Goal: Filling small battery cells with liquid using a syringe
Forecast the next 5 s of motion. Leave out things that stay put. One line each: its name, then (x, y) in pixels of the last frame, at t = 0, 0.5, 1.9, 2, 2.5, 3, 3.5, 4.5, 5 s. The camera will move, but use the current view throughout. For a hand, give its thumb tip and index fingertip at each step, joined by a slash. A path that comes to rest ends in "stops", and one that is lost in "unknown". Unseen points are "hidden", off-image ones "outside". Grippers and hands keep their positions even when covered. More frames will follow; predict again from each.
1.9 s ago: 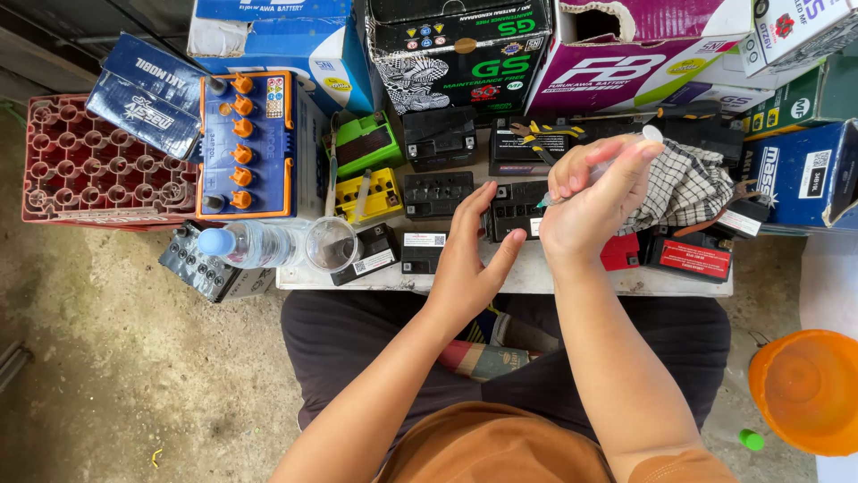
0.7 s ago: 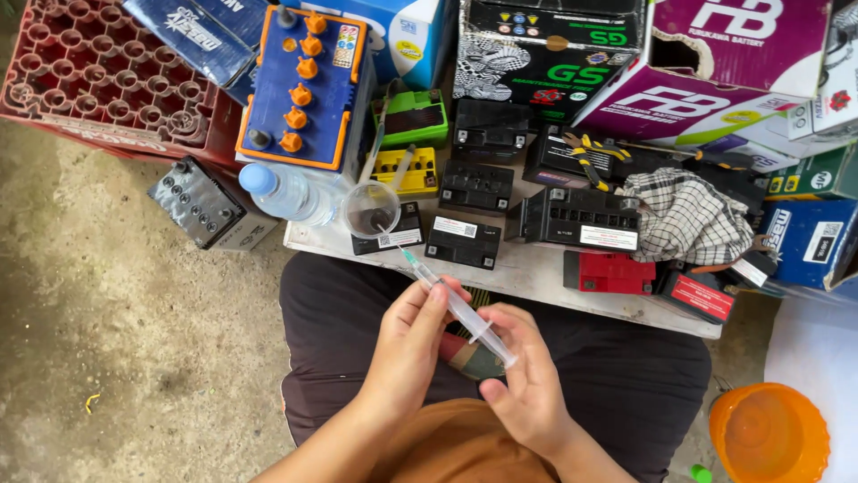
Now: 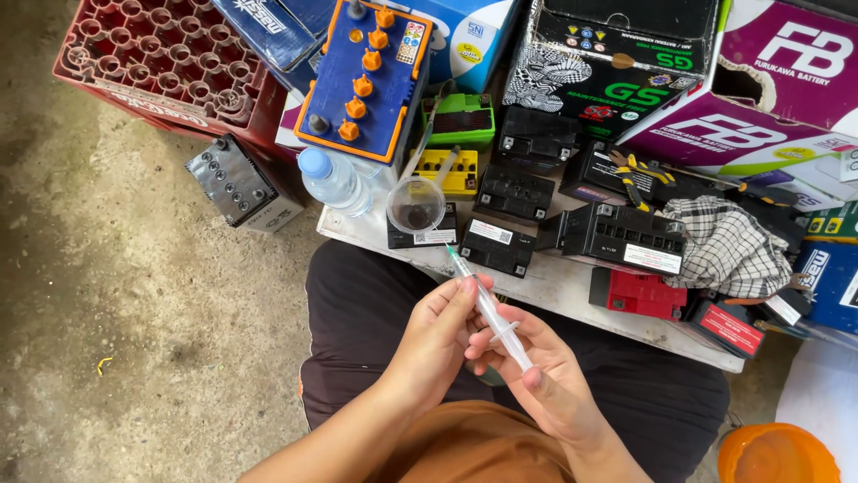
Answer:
clear plastic syringe with green needle hub: (489, 310) (477, 300) (581, 297) (594, 299) (651, 285) (662, 281) (672, 269) (781, 260) (828, 134)
left hand: (467, 283)/(495, 287) (456, 278)/(488, 283) (589, 299)/(589, 295) (606, 302)/(607, 291) (584, 321)/(584, 299) (579, 302)/(581, 284) (626, 232)/(634, 180) (616, 226)/(631, 180) (663, 227)/(657, 152)
right hand: (530, 373)/(497, 311) (507, 353)/(488, 310) (564, 339)/(594, 321) (576, 340)/(607, 322) (635, 307)/(661, 304) (643, 305)/(671, 303) (656, 297)/(685, 293) (796, 289)/(825, 281) outside

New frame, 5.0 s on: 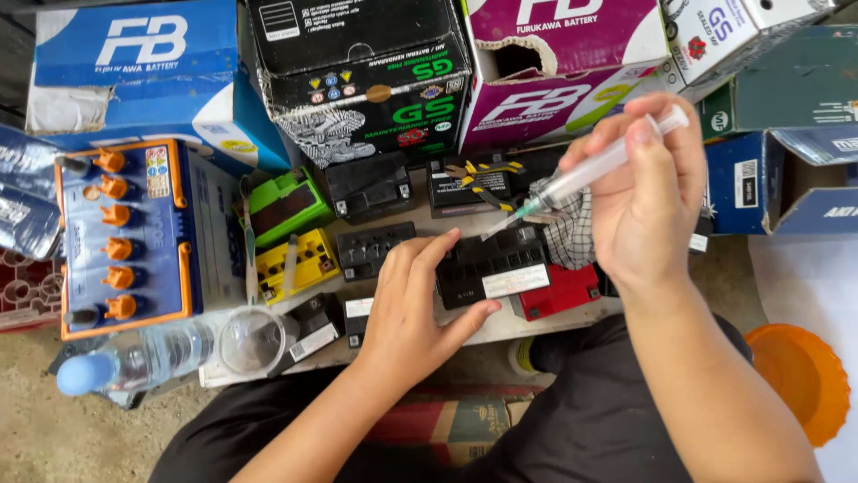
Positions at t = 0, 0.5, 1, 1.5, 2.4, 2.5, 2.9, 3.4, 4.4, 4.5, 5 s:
clear plastic syringe with green needle hub: (601, 164) (576, 171) (573, 160) (566, 163) (531, 196) (525, 199) (521, 196) (519, 188) (520, 176) stops
left hand: (497, 303)/(450, 231) (456, 253)/(454, 222) (447, 214)/(469, 207) (456, 212)/(475, 206) (493, 224)/(509, 212) (495, 226)/(510, 216) (504, 230)/(518, 202) (504, 229)/(519, 200) (512, 222)/(522, 201) stops
right hand: (637, 126)/(635, 110) (606, 129)/(589, 106) (620, 112)/(575, 95) (614, 134)/(575, 125) (554, 178)/(529, 162) (541, 182)/(516, 170) (538, 178)/(512, 163) (530, 160)/(507, 138) (532, 144)/(519, 125) (530, 141)/(516, 123) (533, 137)/(518, 120)

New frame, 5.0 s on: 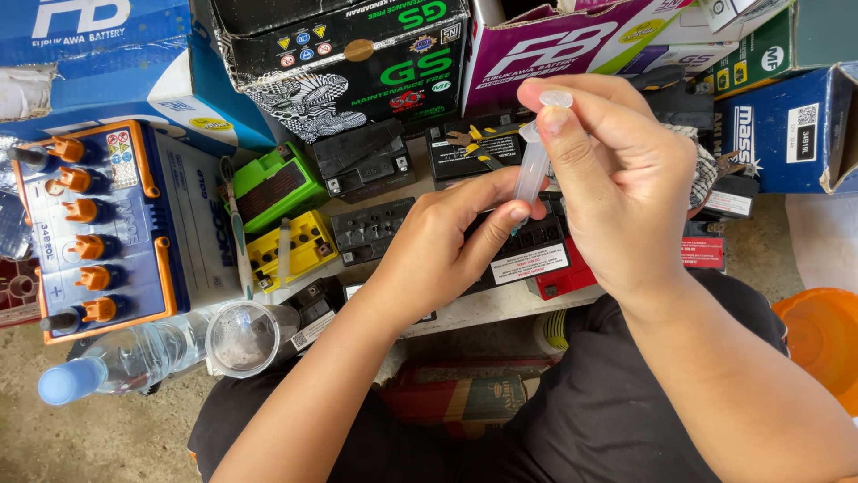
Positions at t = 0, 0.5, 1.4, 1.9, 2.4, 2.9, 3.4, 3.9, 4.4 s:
right hand: (546, 115)/(527, 95) (544, 113)/(530, 90) (554, 112)/(542, 89) (560, 112)/(547, 84) (565, 107)/(552, 78) (564, 101)/(549, 75) (565, 99)/(547, 72) (562, 92)/(544, 65) (565, 92)/(548, 60)

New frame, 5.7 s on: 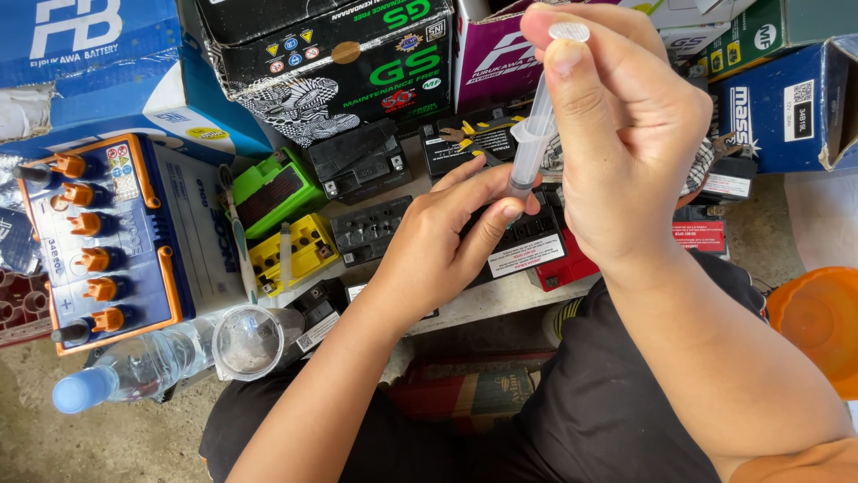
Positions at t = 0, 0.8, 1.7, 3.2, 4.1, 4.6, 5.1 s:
right hand: (554, 52)/(534, 24) (561, 47)/(538, 15) (568, 38)/(543, 8) (592, 19)/(556, 9) (602, 12)/outside (610, 8)/outside (614, 8)/outside

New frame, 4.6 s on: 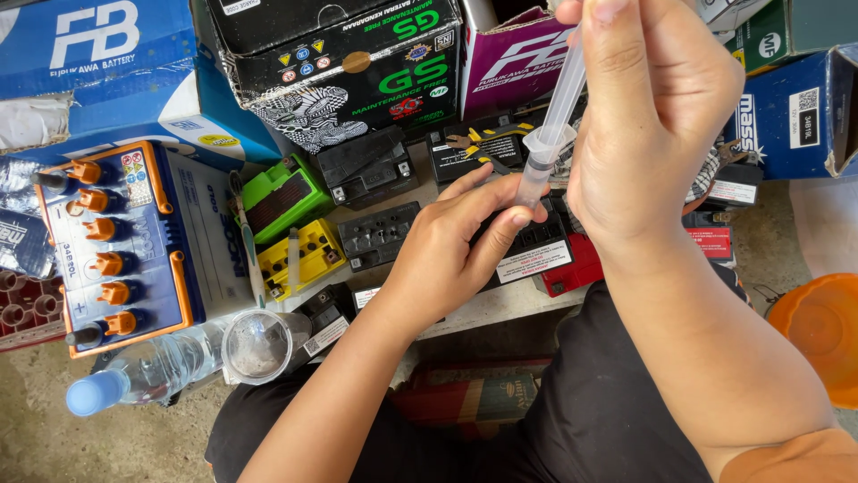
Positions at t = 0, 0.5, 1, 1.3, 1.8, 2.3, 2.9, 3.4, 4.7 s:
clear plastic syringe with green needle hub: (550, 136) (551, 137) (551, 139) (552, 138) (550, 139) (544, 131) (698, 378) outside (801, 412)
left hand: (529, 215)/(538, 190) (528, 218)/(537, 192) (528, 218)/(537, 192) (527, 217)/(538, 189) (523, 217)/(536, 191) (517, 212)/(529, 182) (608, 421)/(621, 357) outside (777, 439)/(820, 451)
right hand: (609, 4)/outside (613, 4)/outside outside outside outside (545, 169)/(540, 74) (657, 365)/(711, 353) (817, 459)/outside (764, 429)/(800, 391)

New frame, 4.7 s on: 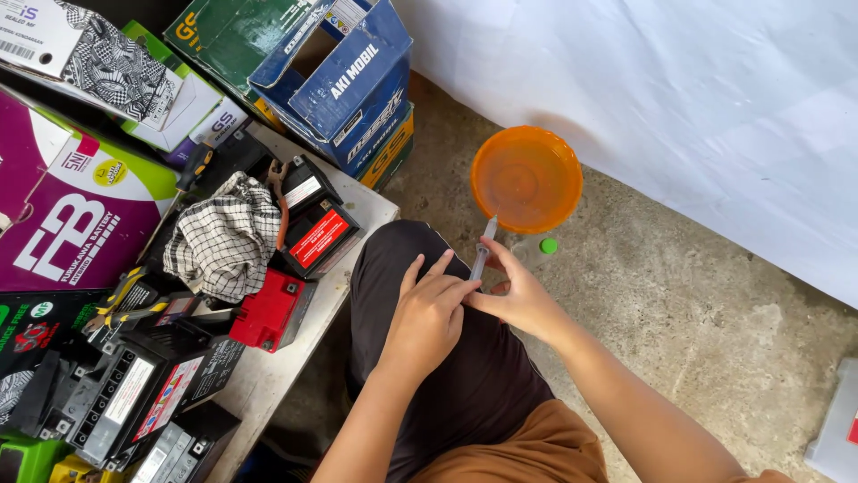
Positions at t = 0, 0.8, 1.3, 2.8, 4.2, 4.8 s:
clear plastic syringe with green needle hub: (483, 252) (484, 248) (485, 246) (490, 236) (493, 230) (493, 227)
left hand: (453, 300)/(477, 282) (454, 286)/(466, 255) (454, 287)/(466, 257) (468, 279)/(467, 252) stops
right hand: (462, 292)/(483, 234) (457, 279)/(483, 233) (463, 277)/(485, 232) (466, 269)/(483, 229) (473, 254)/(487, 225) (472, 250)/(487, 223)

